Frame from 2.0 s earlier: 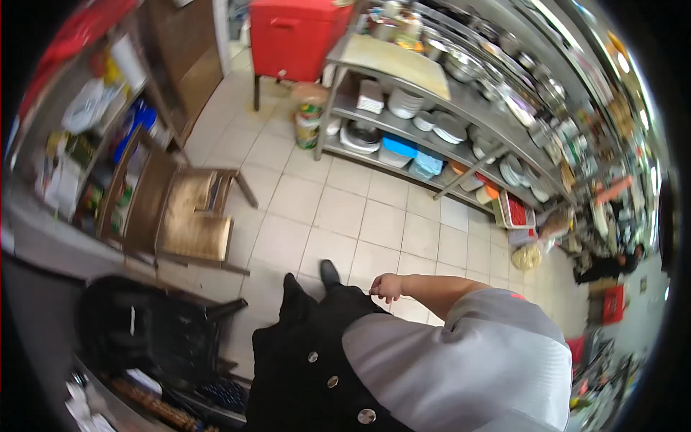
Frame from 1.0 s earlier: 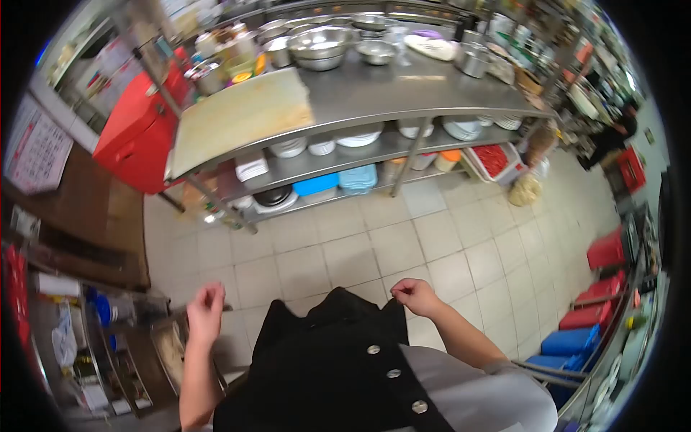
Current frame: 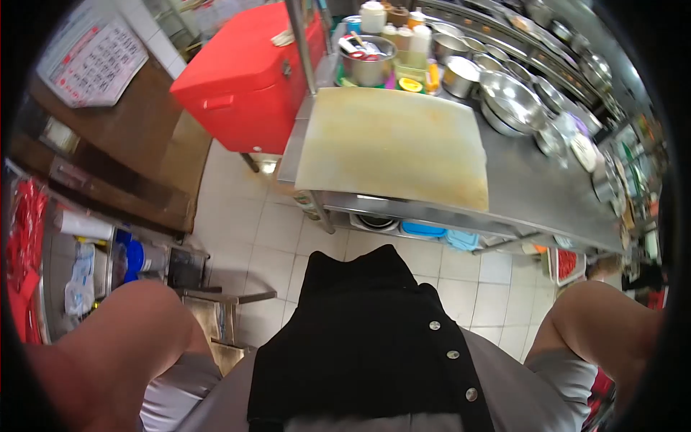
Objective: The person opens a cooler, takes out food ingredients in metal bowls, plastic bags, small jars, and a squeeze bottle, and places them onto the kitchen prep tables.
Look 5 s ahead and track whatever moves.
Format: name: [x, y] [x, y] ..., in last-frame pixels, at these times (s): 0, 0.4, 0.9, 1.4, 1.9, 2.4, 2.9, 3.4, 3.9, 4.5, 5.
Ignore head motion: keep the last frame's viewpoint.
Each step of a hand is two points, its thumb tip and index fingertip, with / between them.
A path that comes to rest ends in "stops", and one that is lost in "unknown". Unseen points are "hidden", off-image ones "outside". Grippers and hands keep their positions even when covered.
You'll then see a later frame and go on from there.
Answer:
red cooler lid: [243, 49] [243, 49] [243, 49] [243, 49] [243, 49] [233, 68] [194, 35] [271, 3] [288, 1] [274, 18] [273, 20]

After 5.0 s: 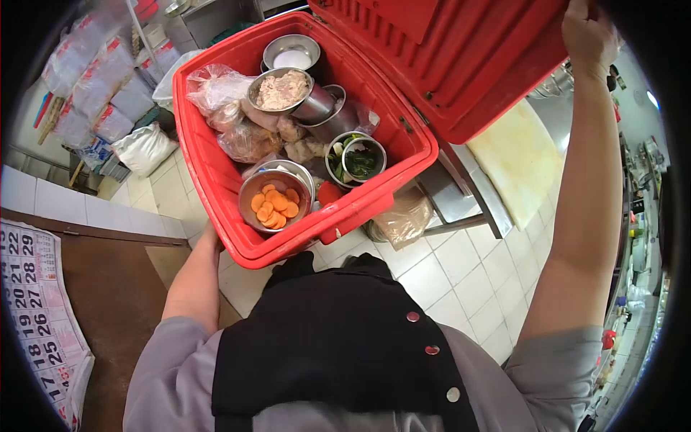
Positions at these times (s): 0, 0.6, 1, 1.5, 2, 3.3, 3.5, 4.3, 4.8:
red cooler lid: [459, 49] [456, 46] [464, 58] [463, 37] [432, 15] [484, 26] stops
metal bowl of minced meat: [281, 91] [281, 91] [281, 91] [281, 91] [281, 91] [273, 75] [303, 56] [504, 222] [520, 241]
left hand: [227, 207]/[235, 206] [229, 217]/[239, 218] [225, 207]/[235, 209] [223, 205]/[233, 207] [228, 206]/[222, 208] [223, 204]/[218, 210] [224, 203]/[216, 210] [170, 200]/[165, 199] [297, 116]/[295, 130]

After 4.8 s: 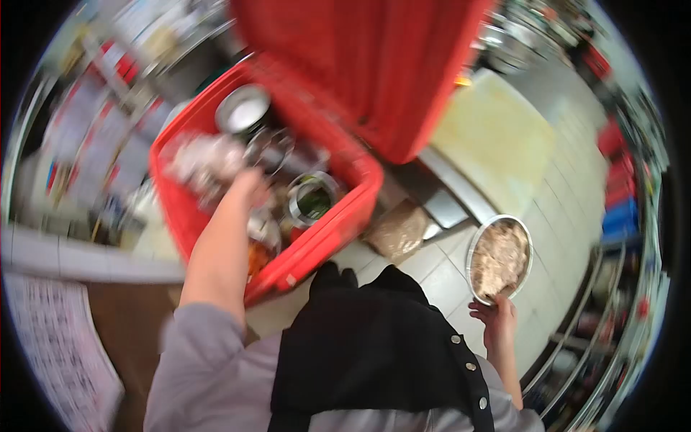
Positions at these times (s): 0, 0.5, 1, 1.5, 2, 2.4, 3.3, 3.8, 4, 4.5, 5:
metal bowl of minced meat: [500, 259] [523, 261] [547, 268] [593, 280] [621, 244] [625, 167] [559, 48] [573, 45] hidden hidden hidden
stacked metal pots of raw meat: [283, 153] [287, 148] [220, 145] [418, 196] [559, 120] [558, 82] [552, 54] stops
left hand: [257, 168]/[263, 178] [276, 161]/[280, 163] [198, 171]/[200, 171] [372, 224]/[359, 209] [564, 114]/[557, 114] [557, 78]/[557, 82] [558, 60]/[553, 62] [577, 167]/[575, 170] [577, 222]/[574, 221] [544, 329]/[544, 325] [474, 382]/[473, 379]
right hand: [500, 295]/[486, 292] [509, 301]/[495, 297] [529, 301]/[518, 301] [575, 303]/[566, 304] [603, 273]/[598, 272] [618, 200]/[612, 202] [560, 57]/[558, 62] [567, 82]/[567, 88] [573, 104]/[571, 109] [551, 182]/[547, 184] [447, 213]/[440, 217]

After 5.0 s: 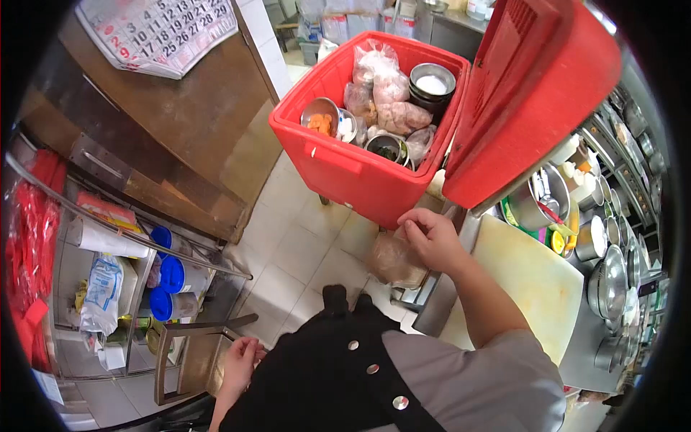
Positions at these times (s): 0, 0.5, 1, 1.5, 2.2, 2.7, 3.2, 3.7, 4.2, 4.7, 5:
bowl of carrot slices stacked on a metal pot: [325, 121] [325, 121] [325, 121] [326, 127] [329, 119] [338, 67] [379, 128] [355, 316] [333, 363] [337, 354] [341, 351]
stacked metal pots of leafy greens and shredded carrot: [387, 150] [387, 150] [387, 150] [387, 150] [387, 150] [387, 150] [387, 150] [387, 150] [391, 164] [389, 153] [391, 156]
left hand: [254, 341]/[257, 342] [246, 220]/[250, 224] [242, 160]/[244, 163] [232, 194]/[233, 199] [238, 197]/[238, 202] [248, 143]/[249, 146] [260, 81]/[264, 84] [362, 129]/[361, 132] [379, 156]/[377, 161] [388, 147]/[388, 154] [387, 150]/[385, 157]
right hand: [407, 227]/[403, 226] [393, 146]/[388, 152] [370, 97]/[370, 106] [352, 130]/[356, 139] [354, 124]/[356, 131] [360, 89]/[358, 95] [383, 160]/[398, 171] [333, 336]/[342, 338] [302, 365]/[310, 364] [303, 353]/[314, 357] [306, 347]/[318, 353]

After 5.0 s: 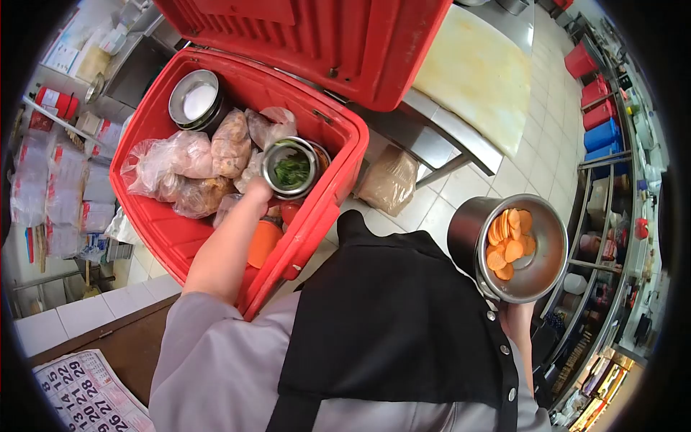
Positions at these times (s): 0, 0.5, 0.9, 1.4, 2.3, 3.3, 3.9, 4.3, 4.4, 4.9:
bowl of carrot slices stacked on a metal pot: [512, 246] [511, 244] [510, 244] [508, 236] [567, 238] [600, 113] [560, 15] outside outside outside
stacked metal pots of leafy greens and shredded carrot: [293, 168] [298, 173] [300, 169] [255, 157] [451, 165] [537, 25] [517, 7] outside stops
left hand: [277, 173]/[284, 177] [274, 181]/[278, 177] [281, 178]/[281, 172] [228, 161]/[232, 151] [417, 116]/[400, 91] [532, 23]/[528, 26] [514, 11]/[510, 14] [515, 7]/[511, 11] [515, 7]/[511, 11] [546, 57]/[544, 61]
right hand: [517, 279]/[514, 268] [514, 278]/[511, 267] [512, 280]/[510, 268] [513, 273]/[510, 263] [561, 258]/[556, 258] [599, 139]/[595, 138] [561, 33]/[558, 36] [536, 6]/[534, 10] [532, 2]/[530, 6] [539, 35]/[539, 40]

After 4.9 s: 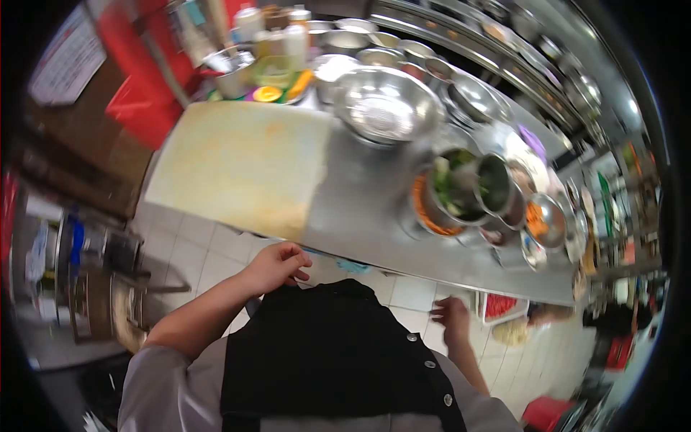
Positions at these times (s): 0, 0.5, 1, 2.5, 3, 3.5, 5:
left hand: [304, 256]/[304, 261] [148, 301]/[153, 302] [104, 273]/[107, 274] [100, 194]/[100, 198] [98, 191]/[98, 195] [92, 183]/[91, 187] [99, 202]/[99, 205]
right hand: [453, 297]/[443, 301] [210, 230]/[216, 239] [122, 204]/[129, 207] [175, 66]/[180, 69] [210, 49]/[210, 51] [206, 43]/[206, 46] [200, 37]/[204, 42]

